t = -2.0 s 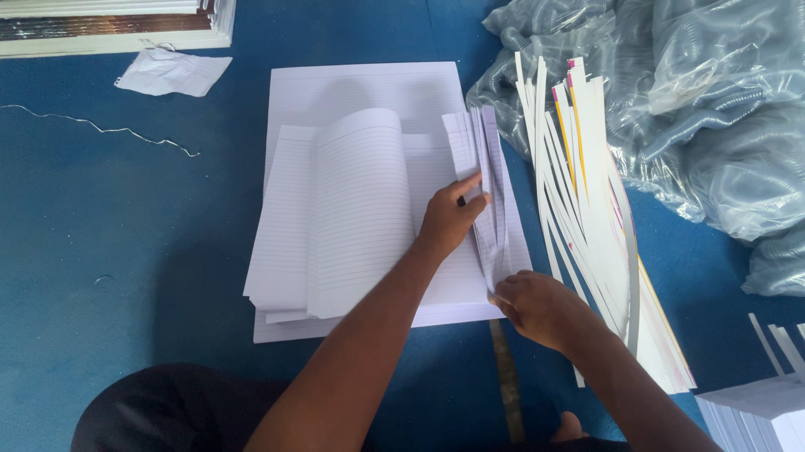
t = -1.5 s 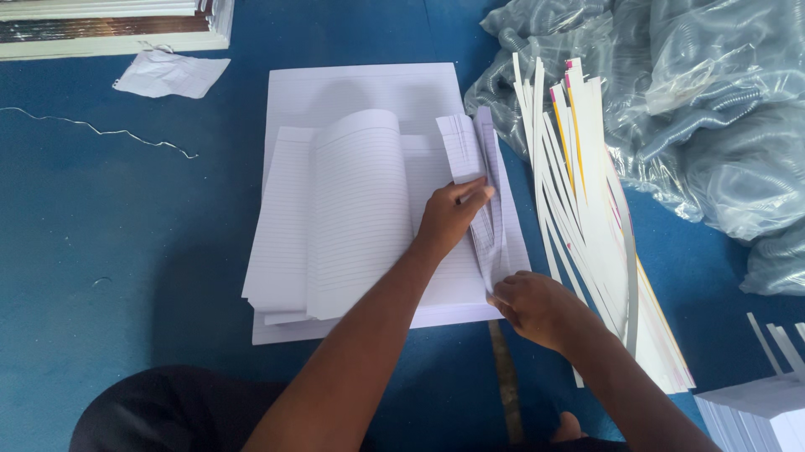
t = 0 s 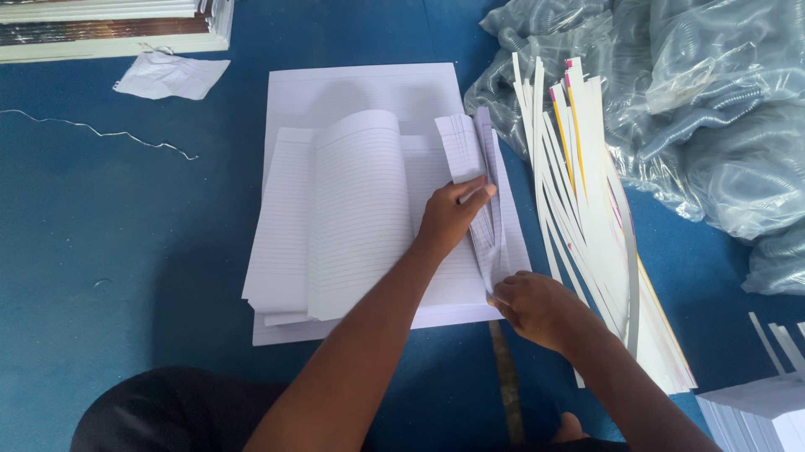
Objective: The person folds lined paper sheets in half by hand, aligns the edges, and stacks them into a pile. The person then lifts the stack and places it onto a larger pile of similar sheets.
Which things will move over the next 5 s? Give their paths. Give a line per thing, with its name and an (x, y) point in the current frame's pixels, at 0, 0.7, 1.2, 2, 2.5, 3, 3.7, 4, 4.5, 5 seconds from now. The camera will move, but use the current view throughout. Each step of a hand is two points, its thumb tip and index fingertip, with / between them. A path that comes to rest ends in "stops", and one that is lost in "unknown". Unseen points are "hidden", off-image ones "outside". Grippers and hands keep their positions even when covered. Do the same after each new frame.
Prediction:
left hand: (491, 193)/(483, 182) (491, 198)/(484, 178) (485, 197)/(480, 158) (495, 196)/(485, 178) (485, 196)/(479, 168) (489, 192)/(483, 179) (489, 195)/(483, 177) (478, 198)/(474, 161) (488, 189)/(484, 179) (492, 194)/(484, 177)

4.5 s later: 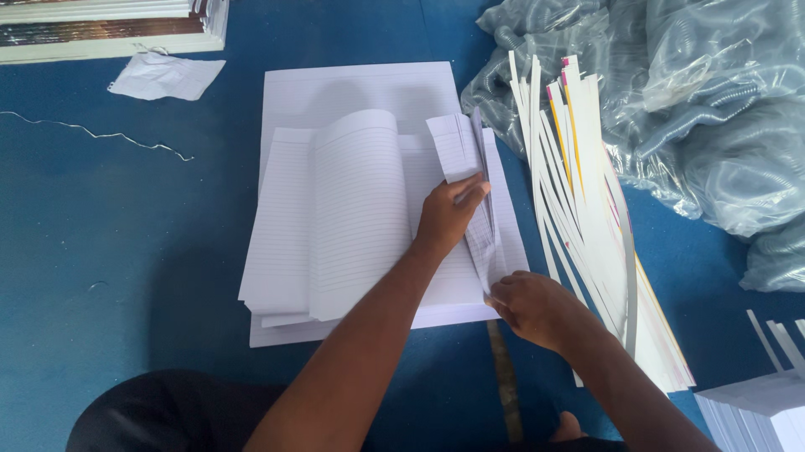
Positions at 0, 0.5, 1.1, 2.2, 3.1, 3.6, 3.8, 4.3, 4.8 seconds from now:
bunch of lined paper sheets: (470, 208) (470, 209) (472, 208) (470, 208) (425, 202) (379, 203) (378, 208) (365, 200) (365, 200)
left hand: (487, 189)/(482, 180) (491, 195)/(482, 177) (490, 195)/(481, 177) (478, 196)/(479, 171) (427, 167)/(420, 135) (364, 170)/(356, 137) (370, 160)/(362, 127) (489, 195)/(496, 179) (467, 210)/(468, 198)
right hand: (496, 309)/(501, 307) (495, 310)/(500, 307) (496, 310)/(500, 309) (484, 308)/(504, 307) (472, 252)/(483, 252) (392, 262)/(417, 227) (372, 271)/(404, 231) (395, 281)/(391, 267) (526, 271)/(548, 263)

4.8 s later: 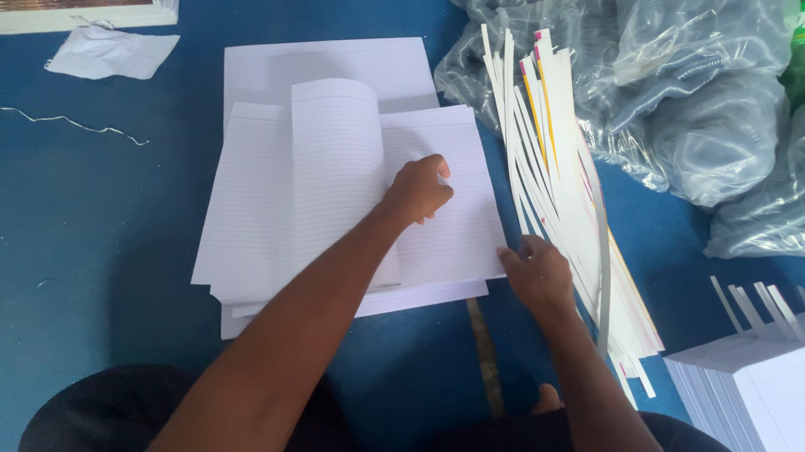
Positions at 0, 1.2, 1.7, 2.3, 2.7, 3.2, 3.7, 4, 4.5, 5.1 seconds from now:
left hand: (442, 192)/(442, 179) (448, 189)/(445, 180) (448, 189)/(446, 182) (449, 188)/(446, 180) (461, 188)/(465, 183) (458, 165)/(455, 170) (437, 141)/(437, 160) (420, 132)/(429, 156) (461, 158)/(432, 154) (454, 161)/(436, 156)
right hand: (501, 251)/(522, 242) (500, 252)/(515, 241) (500, 258)/(511, 257) (499, 258)/(513, 245) (504, 249)/(506, 270) (482, 245)/(496, 253) (481, 276)/(488, 280) (477, 284)/(488, 288) (479, 288)/(485, 288) (482, 288)/(481, 287)

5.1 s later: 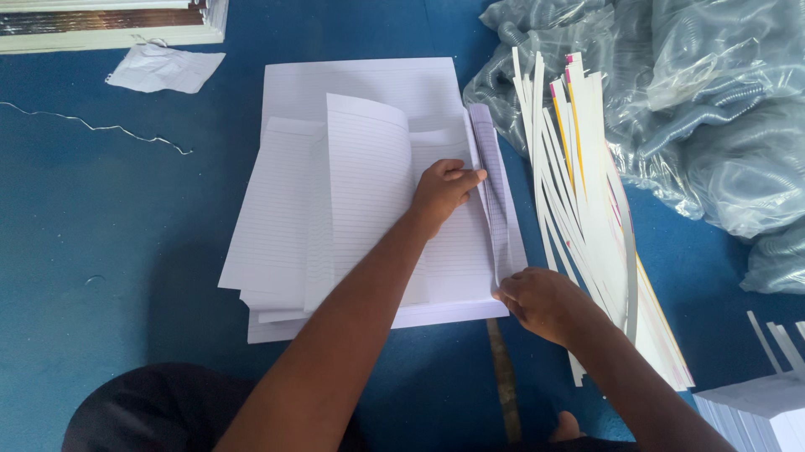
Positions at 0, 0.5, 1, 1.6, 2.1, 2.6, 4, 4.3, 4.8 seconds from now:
left hand: (482, 173)/(463, 168) (476, 175)/(466, 189) (471, 178)/(470, 157) (481, 171)/(469, 159) (465, 180)/(445, 132) (491, 173)/(470, 159) (463, 181)/(451, 122) (470, 177)/(471, 159) (491, 178)/(468, 160)

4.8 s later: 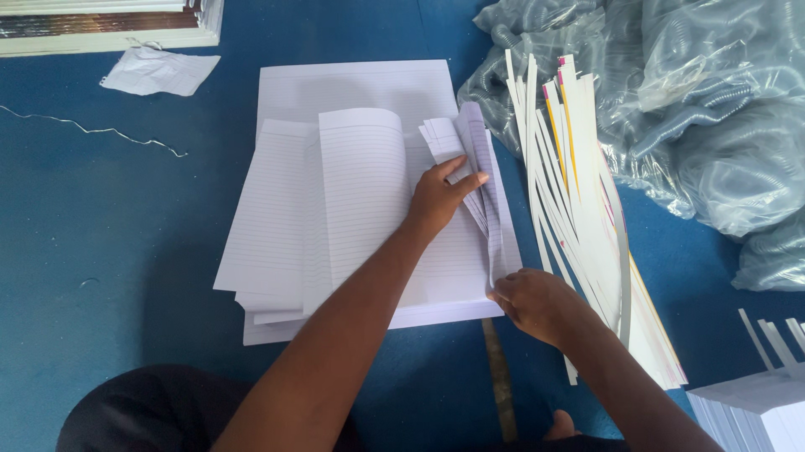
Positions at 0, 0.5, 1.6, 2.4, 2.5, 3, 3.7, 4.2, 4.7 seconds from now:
left hand: (486, 178)/(464, 161) (459, 181)/(436, 130) (484, 182)/(464, 162) (488, 182)/(468, 166) (487, 184)/(467, 165) (484, 185)/(467, 165) (473, 185)/(467, 169) (486, 186)/(467, 164) (485, 185)/(469, 165)

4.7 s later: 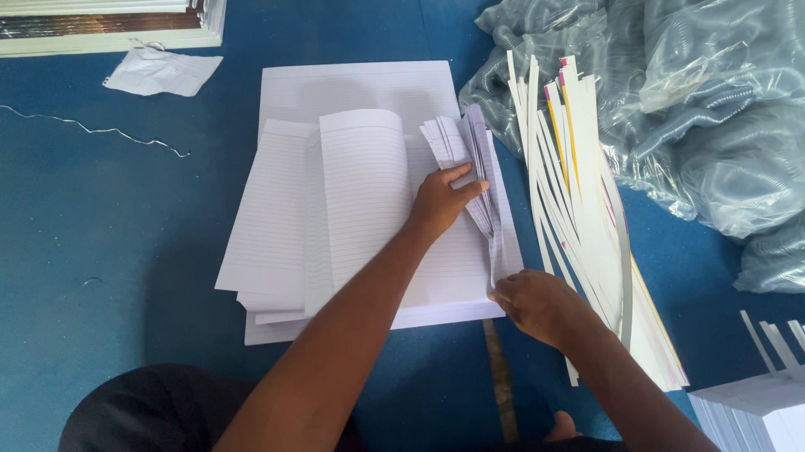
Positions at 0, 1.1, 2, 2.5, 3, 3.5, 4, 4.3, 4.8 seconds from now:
left hand: (486, 185)/(470, 165) (487, 188)/(470, 168) (489, 187)/(467, 166) (484, 189)/(468, 164) (477, 187)/(468, 164) (487, 189)/(468, 164) (470, 190)/(463, 149) (485, 185)/(470, 167) (486, 188)/(471, 166)

